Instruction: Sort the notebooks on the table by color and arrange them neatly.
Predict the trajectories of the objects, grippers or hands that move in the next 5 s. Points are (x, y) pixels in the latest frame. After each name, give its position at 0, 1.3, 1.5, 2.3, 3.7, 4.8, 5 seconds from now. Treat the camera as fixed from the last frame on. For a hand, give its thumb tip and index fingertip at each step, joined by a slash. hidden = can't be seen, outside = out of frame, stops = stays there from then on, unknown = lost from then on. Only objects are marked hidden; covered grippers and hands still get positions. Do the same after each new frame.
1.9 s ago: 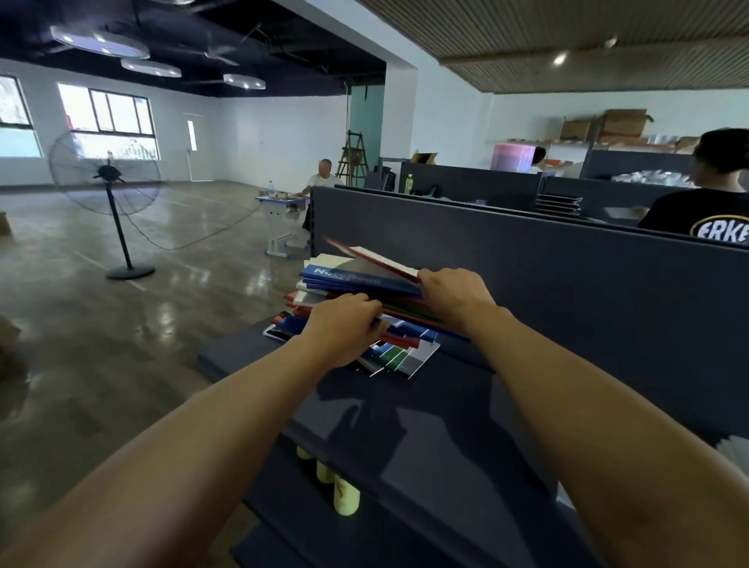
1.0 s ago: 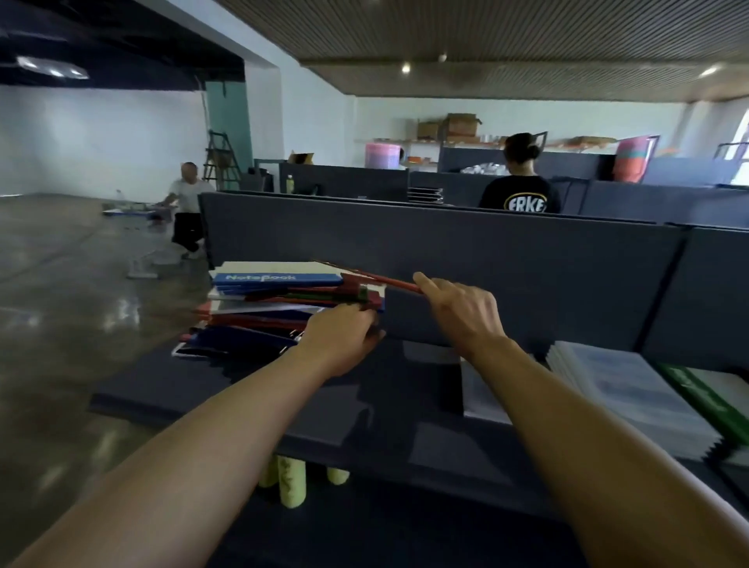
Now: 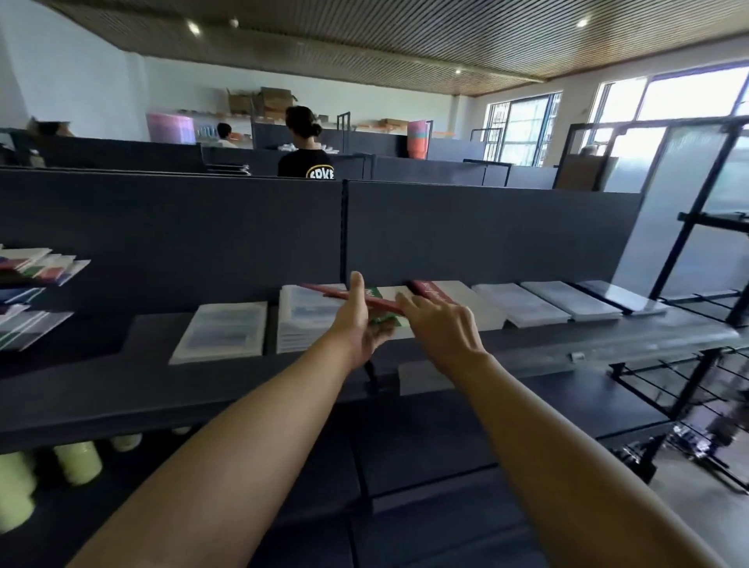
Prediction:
red and white notebook: (369, 301) (495, 295) (487, 289) (455, 299) (454, 298) stops
left hand: (361, 273)/(390, 297) (475, 309)/(473, 290) (464, 314)/(453, 288) (437, 299)/(427, 294) (433, 286)/(416, 288) (213, 346)/(188, 357) (82, 374)/(50, 392)
right hand: (425, 336)/(409, 301) (512, 308)/(511, 298) (514, 310)/(507, 298) (479, 298)/(473, 293) (469, 294)/(472, 292) (272, 325)/(271, 319) (184, 333)/(190, 327)

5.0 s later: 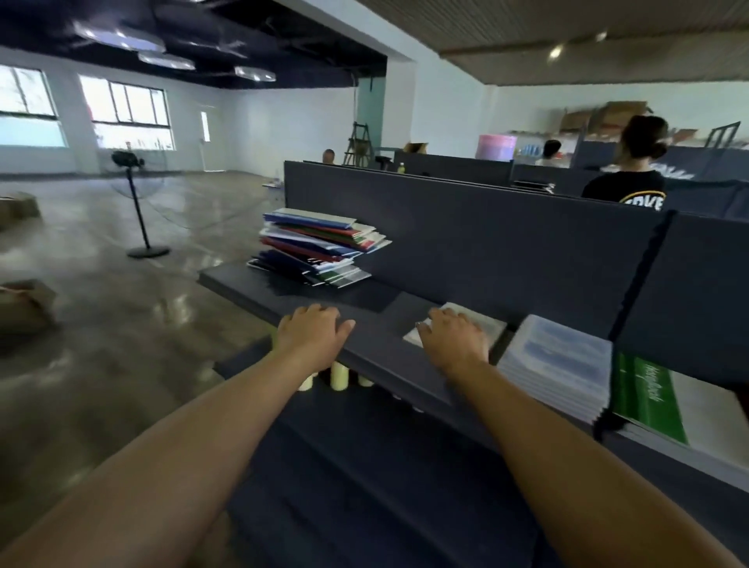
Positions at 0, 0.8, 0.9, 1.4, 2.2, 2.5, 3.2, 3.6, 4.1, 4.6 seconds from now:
bunch of blue and white notebooks: (310, 218) (310, 218) (310, 218) (306, 214) (301, 207) (303, 208) (381, 228) (480, 269) outside outside
left hand: (355, 319)/(339, 322) (306, 248)/(296, 251) (306, 241)/(297, 244) (300, 229)/(296, 232) (300, 226)/(297, 231) (301, 227)/(298, 231) (360, 253)/(361, 252) (436, 290)/(437, 288) (713, 441)/(685, 436) outside
right hand: (426, 320)/(433, 318) (350, 235)/(361, 232) (342, 228)/(354, 225) (309, 229)/(330, 211) (307, 210)/(325, 221) (316, 218)/(320, 215) (403, 246)/(397, 220) (506, 292)/(498, 253) outside outside

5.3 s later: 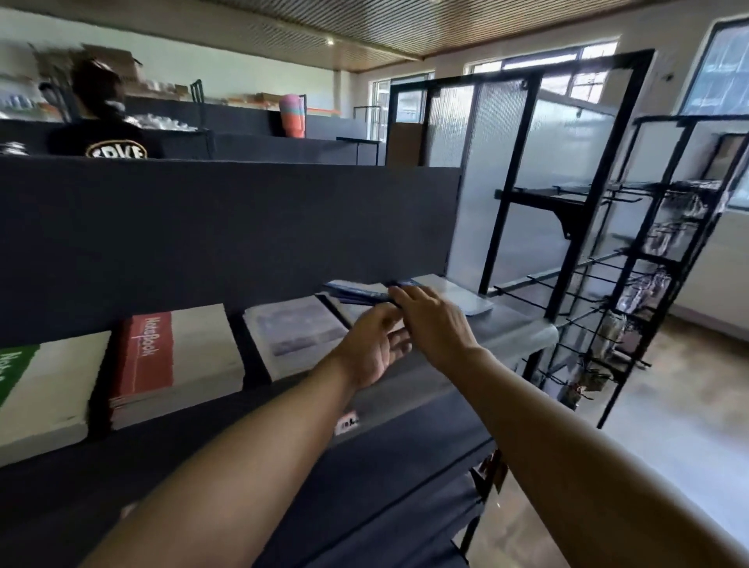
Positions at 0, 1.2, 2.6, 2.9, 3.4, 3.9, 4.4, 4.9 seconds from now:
bunch of blue and white notebooks: (380, 294) (445, 277) (424, 304) (427, 304) (433, 299) (432, 296) (432, 296) hidden
left hand: (402, 310)/(415, 303) (453, 273)/(446, 265) (436, 303)/(418, 293) (468, 322)/(433, 292) (467, 296)/(434, 280) (411, 331)/(376, 329) (226, 504)/(157, 529) unknown
right hand: (396, 311)/(387, 281) (489, 277)/(485, 262) (469, 296)/(463, 285) (470, 292)/(464, 285) (468, 288)/(464, 277) (422, 316)/(409, 298) (299, 424)/(278, 396) outside

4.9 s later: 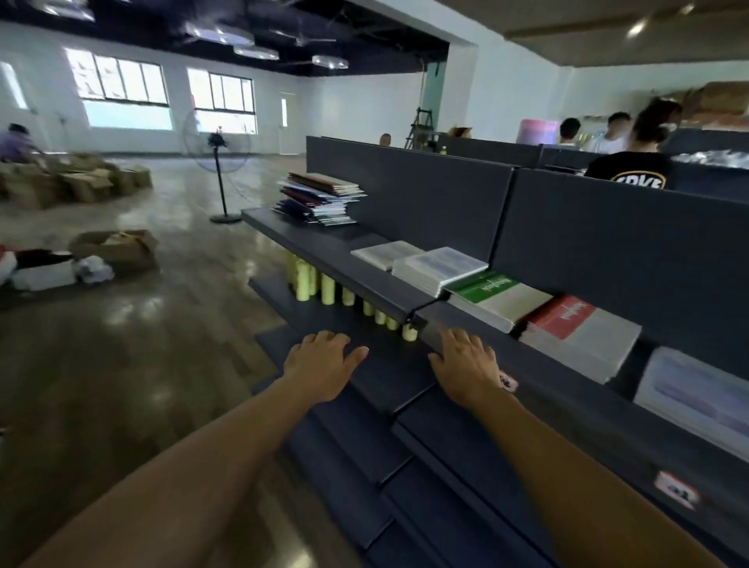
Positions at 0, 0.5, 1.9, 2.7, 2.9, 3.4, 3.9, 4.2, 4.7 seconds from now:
bunch of red and white notebooks: (325, 182) (325, 182) (325, 182) (321, 174) (321, 177) (329, 172) (359, 185) (391, 205) (418, 238)
bunch of green and white notebooks: hidden hidden (310, 180) (312, 174) (313, 172) (314, 168) (346, 185) (382, 207) (409, 239)
left hand: (361, 346)/(344, 335) (311, 267)/(299, 265) (308, 193)/(305, 192) (311, 188)/(307, 194) (310, 189)/(307, 194) (313, 194)/(313, 199) (352, 216)/(351, 222) (385, 238)/(392, 243) (439, 241)/(454, 263)
right hand: (429, 348)/(438, 328) (364, 267)/(372, 252) (328, 186)/(342, 177) (331, 174)/(331, 172) (332, 178)/(327, 169) (344, 179)/(341, 168) (374, 200)/(378, 185) (411, 230)/(418, 214) (436, 277)/(443, 254)

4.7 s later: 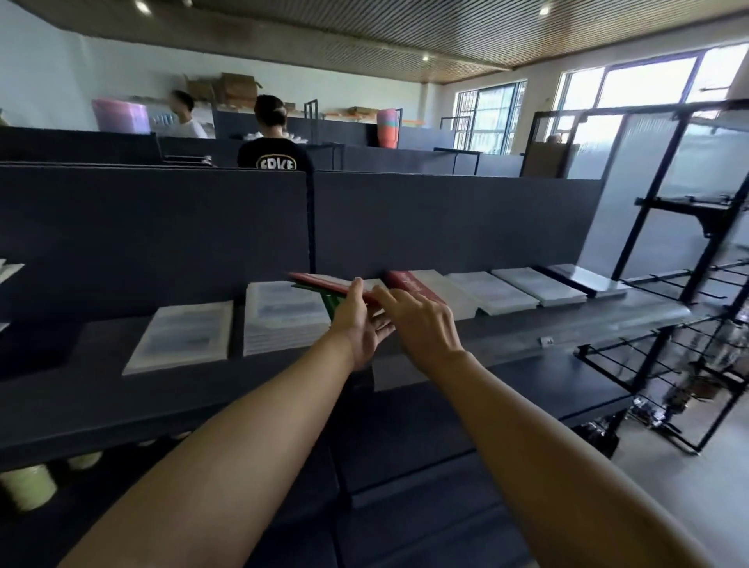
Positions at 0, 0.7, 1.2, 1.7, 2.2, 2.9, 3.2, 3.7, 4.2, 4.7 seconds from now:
bunch of red and white notebooks: (349, 287) (425, 302) (456, 285) (437, 284) (441, 290) (450, 279) (450, 279) (450, 279) (441, 281) (436, 284)
bunch of green and white notebooks: (342, 294) (368, 277) (385, 268) (368, 270) (344, 271) (368, 262) (362, 293) stops
left hand: (363, 278)/(394, 292) (403, 295)/(405, 301) (402, 283)/(406, 287) (391, 278)/(386, 278) (315, 264)/(306, 268) (348, 279)/(332, 261) (369, 309)/(355, 309) (373, 328)/(355, 299) (460, 320)/(441, 286) (445, 311)/(432, 286)
right hand: (389, 317)/(374, 290) (431, 300)/(454, 309) (464, 287)/(469, 290) (449, 285)/(451, 285) (459, 278)/(464, 268) (394, 274)/(397, 259) (386, 298)/(383, 292) (391, 286)/(388, 283) (448, 291)/(460, 288) (459, 312)/(456, 286)

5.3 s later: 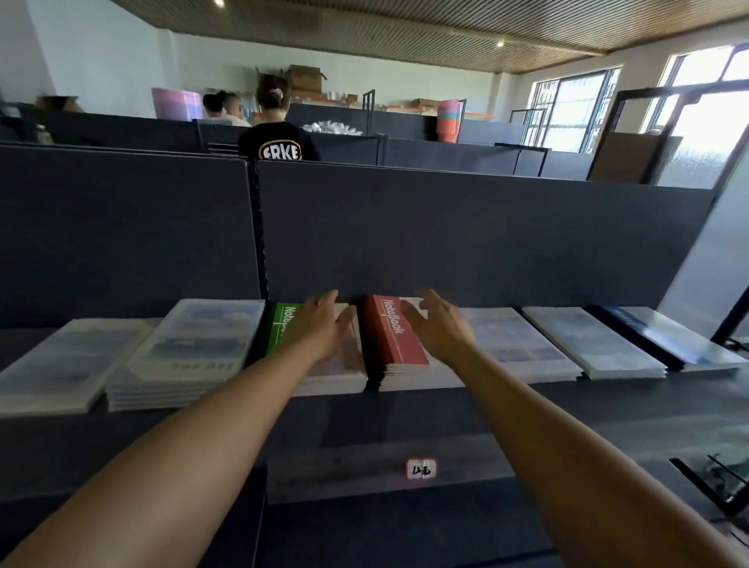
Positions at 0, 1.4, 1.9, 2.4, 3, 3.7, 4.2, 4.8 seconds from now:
left hand: (350, 306)/(330, 290) (308, 316)/(302, 290) (248, 344)/(232, 324) outside outside outside outside outside
right hand: (397, 300)/(413, 291) (333, 320)/(350, 304) (311, 349)/(312, 319) (72, 384)/(86, 350) outside outside outside outside

